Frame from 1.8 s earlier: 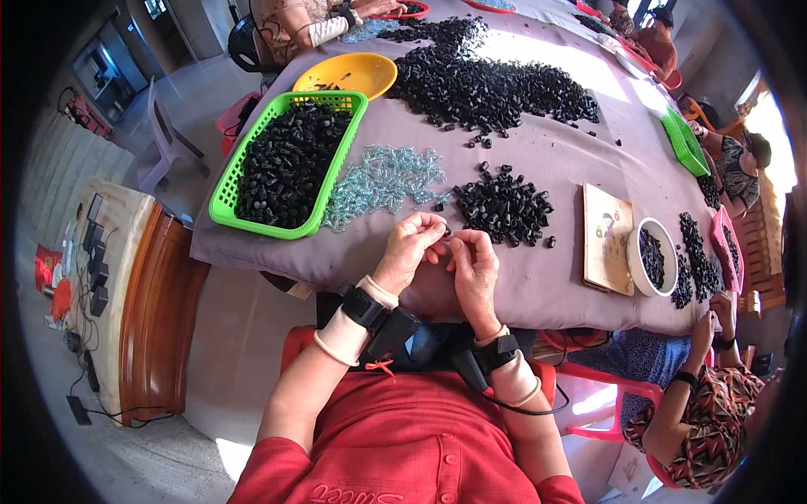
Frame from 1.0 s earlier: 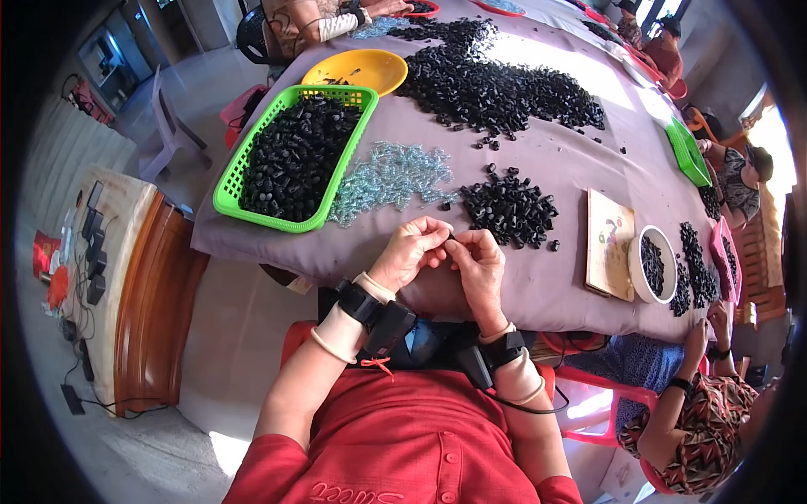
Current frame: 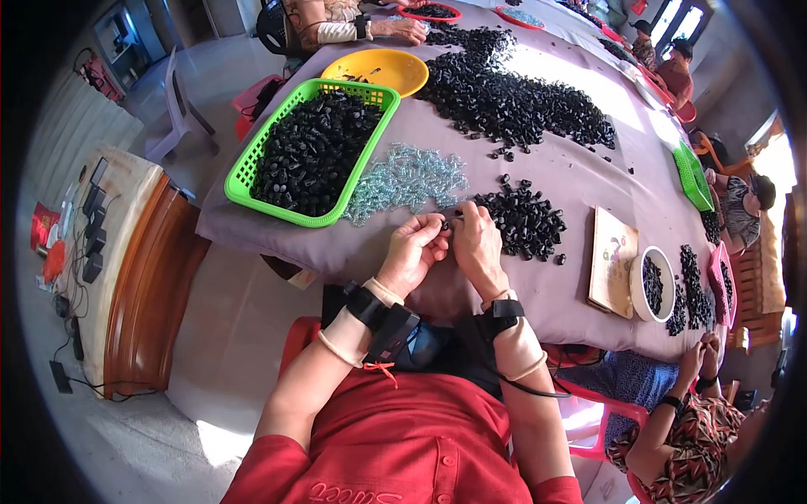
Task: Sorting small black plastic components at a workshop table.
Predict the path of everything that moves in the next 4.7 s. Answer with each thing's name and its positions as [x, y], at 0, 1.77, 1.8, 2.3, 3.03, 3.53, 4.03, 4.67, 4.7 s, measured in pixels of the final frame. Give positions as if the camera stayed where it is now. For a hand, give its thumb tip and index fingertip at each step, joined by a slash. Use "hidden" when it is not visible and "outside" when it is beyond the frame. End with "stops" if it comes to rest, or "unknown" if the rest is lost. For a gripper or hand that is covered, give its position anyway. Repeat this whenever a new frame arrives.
small black plastic component: [445, 226] hidden hidden [464, 240] [465, 244] [463, 243] hidden hidden hidden
left hand: [434, 221]/[440, 219] [452, 236]/[459, 232] [452, 236]/[459, 232] [452, 235]/[455, 229] [454, 238]/[457, 232] [456, 243]/[458, 233] [434, 211]/[436, 208] [440, 216]/[436, 209] [440, 214]/[437, 207]
right hand: [458, 220]/[463, 211] [455, 243]/[462, 240] [454, 243]/[461, 239] [453, 245]/[453, 230] [456, 246]/[452, 231] [457, 246]/[454, 242] [452, 249]/[455, 231] [516, 240]/[503, 246] [514, 241]/[503, 247]

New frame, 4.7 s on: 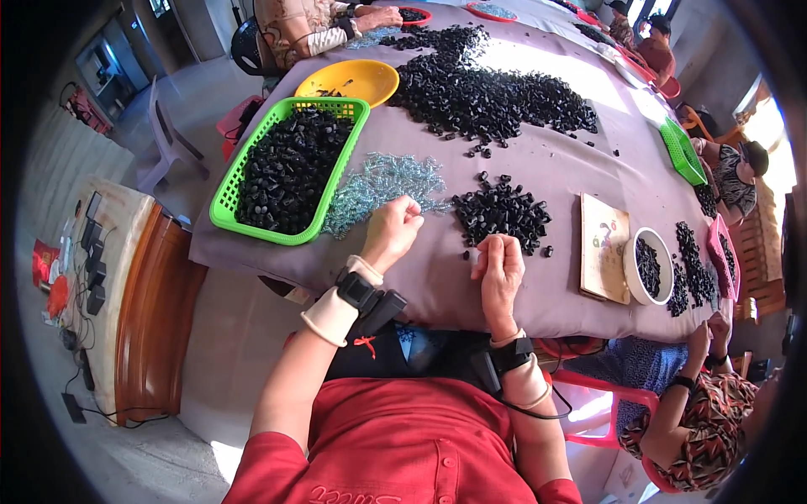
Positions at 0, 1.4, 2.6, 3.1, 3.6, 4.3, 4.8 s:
small black plastic cap: [465, 256] hidden hidden hidden hidden [450, 247] [446, 249]
small black plastic component: hidden [414, 205] [432, 245] [439, 248] hidden hidden hidden
left hand: [422, 219]/[418, 212] [421, 211]/[421, 201] [442, 251]/[438, 241] [445, 257]/[442, 243] [444, 238]/[445, 237] stops
right hand: [497, 238]/[486, 245] [470, 251]/[470, 245] [456, 245]/[456, 248] [455, 246]/[455, 249] stops

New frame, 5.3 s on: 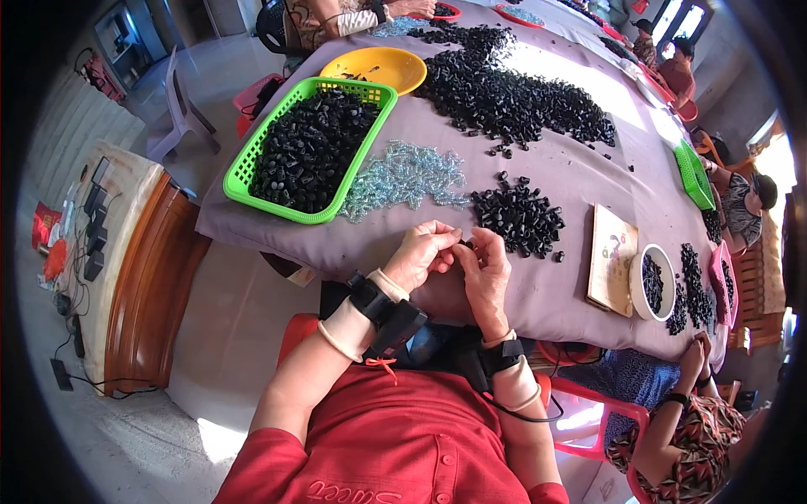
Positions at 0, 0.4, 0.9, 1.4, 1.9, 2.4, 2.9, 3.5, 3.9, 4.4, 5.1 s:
right hand: [461, 248]/[471, 245] [464, 248]/[468, 243] [463, 249]/[469, 241] [457, 251]/[469, 249] [448, 252]/[459, 237] [451, 251]/[460, 237] [453, 249]/[464, 252] [453, 251]/[458, 240] stops

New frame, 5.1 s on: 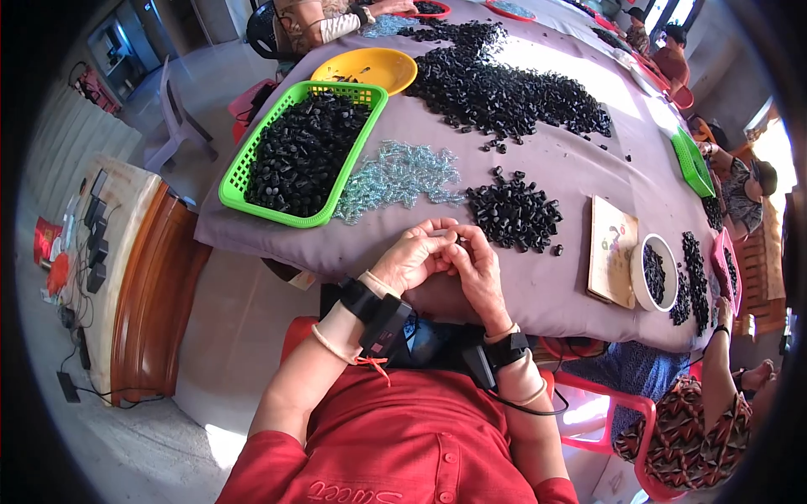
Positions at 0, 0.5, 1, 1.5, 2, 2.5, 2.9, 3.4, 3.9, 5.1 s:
small black plastic component: hidden hidden hidden hidden hidden hidden hidden hidden [481, 220] [466, 239]
left hand: [448, 233]/[455, 224] [444, 235]/[452, 228] [446, 237]/[454, 231] [454, 244]/[460, 230] [408, 189]/[412, 184] [432, 200]/[429, 197] [450, 207]/[447, 203] [466, 238]/[468, 238] [478, 224]/[481, 214] [464, 244]/[469, 237]
right hand: [451, 244]/[449, 232] [450, 246]/[461, 251] [450, 247]/[456, 242] [450, 248]/[450, 242] [460, 244]/[460, 235] [465, 242]/[462, 238] [465, 243]/[461, 240] [472, 239]/[473, 236] [485, 241]/[483, 238] [476, 243]/[474, 239]

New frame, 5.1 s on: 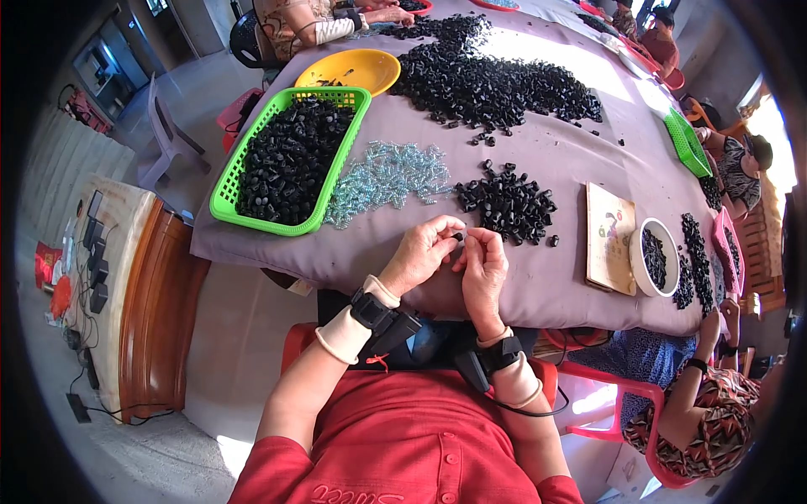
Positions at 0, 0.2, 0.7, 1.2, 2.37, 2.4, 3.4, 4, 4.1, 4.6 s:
small black plastic component: [459, 236] [457, 236] [454, 236] [451, 236] [445, 230] stops
left hand: [457, 241]/[462, 234] [452, 231]/[455, 228] [447, 227]/[450, 230] [445, 228]/[449, 230] [437, 223]/[442, 226] stops
right hand: [469, 239]/[467, 235] [466, 239]/[465, 235] [455, 242]/[461, 239] [453, 244]/[456, 242] [468, 246]/[468, 241] [467, 247]/[466, 241] [497, 240]/[494, 232] [495, 240]/[495, 233] [494, 241]/[493, 234] [480, 225]/[481, 216]

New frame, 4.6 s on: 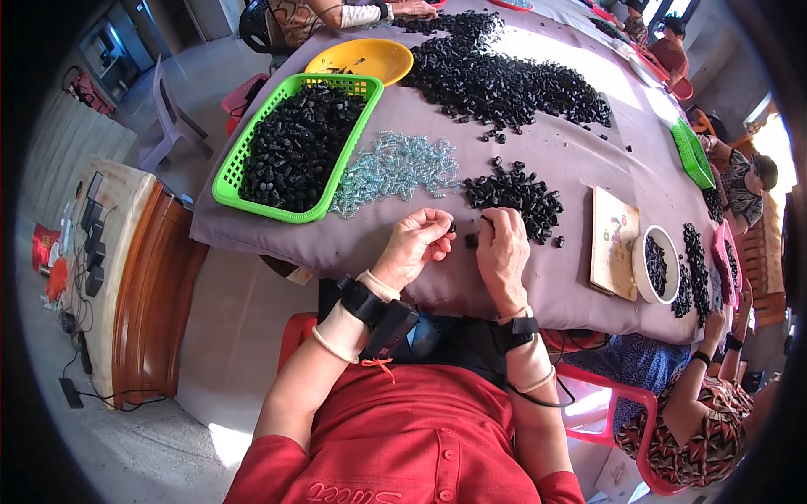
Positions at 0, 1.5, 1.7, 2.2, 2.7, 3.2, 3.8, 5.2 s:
left hand: [445, 220]/[450, 221] [451, 229]/[455, 228] [448, 228]/[452, 225] [451, 234]/[455, 226] [448, 235]/[451, 225] [382, 164]/[391, 167] [460, 228]/[460, 222] [439, 196]/[440, 189]
right hand: [487, 222]/[488, 213] [449, 243]/[458, 233] [443, 241]/[451, 229] [446, 244]/[446, 231] [445, 244]/[446, 225] [494, 235]/[492, 228] [464, 242]/[471, 236] [480, 239]/[483, 231]

